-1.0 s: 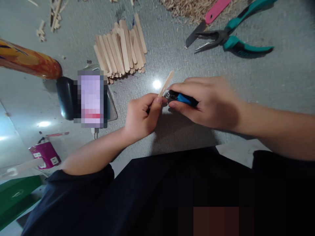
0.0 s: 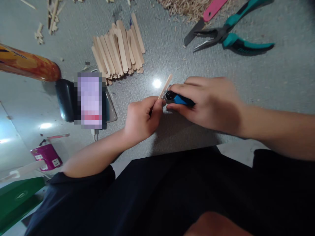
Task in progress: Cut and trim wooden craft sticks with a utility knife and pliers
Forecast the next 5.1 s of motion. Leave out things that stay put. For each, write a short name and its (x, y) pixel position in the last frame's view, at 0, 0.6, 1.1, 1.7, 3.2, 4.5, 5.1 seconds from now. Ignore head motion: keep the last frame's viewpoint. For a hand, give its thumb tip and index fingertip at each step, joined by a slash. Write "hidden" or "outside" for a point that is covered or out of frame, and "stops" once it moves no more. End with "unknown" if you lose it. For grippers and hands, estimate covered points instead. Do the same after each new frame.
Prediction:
blue and black utility knife: (180, 100) (182, 99) (184, 96) (182, 95) (180, 93) stops
left hand: (165, 99)/(164, 109) (162, 102)/(160, 112) (167, 95)/(163, 113) (168, 96)/(166, 113) (165, 93)/(166, 108) (163, 98)/(167, 107) (165, 97)/(166, 111)
right hand: (170, 103)/(168, 94) (172, 105)/(169, 99) (176, 102)/(171, 93) (172, 97)/(172, 81) (167, 101)/(172, 89) (169, 101)/(173, 83) (170, 101)/(178, 84)

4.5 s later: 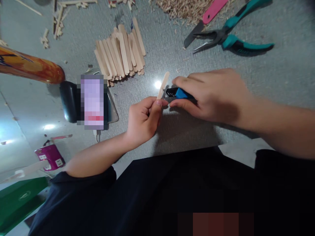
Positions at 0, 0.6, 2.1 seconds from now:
blue and black utility knife: (181, 94) (181, 94) (191, 80)
left hand: (164, 99)/(168, 107) (166, 98)/(166, 112) (166, 97)/(167, 114)
right hand: (170, 101)/(174, 84) (170, 101)/(178, 85) (174, 94)/(186, 72)

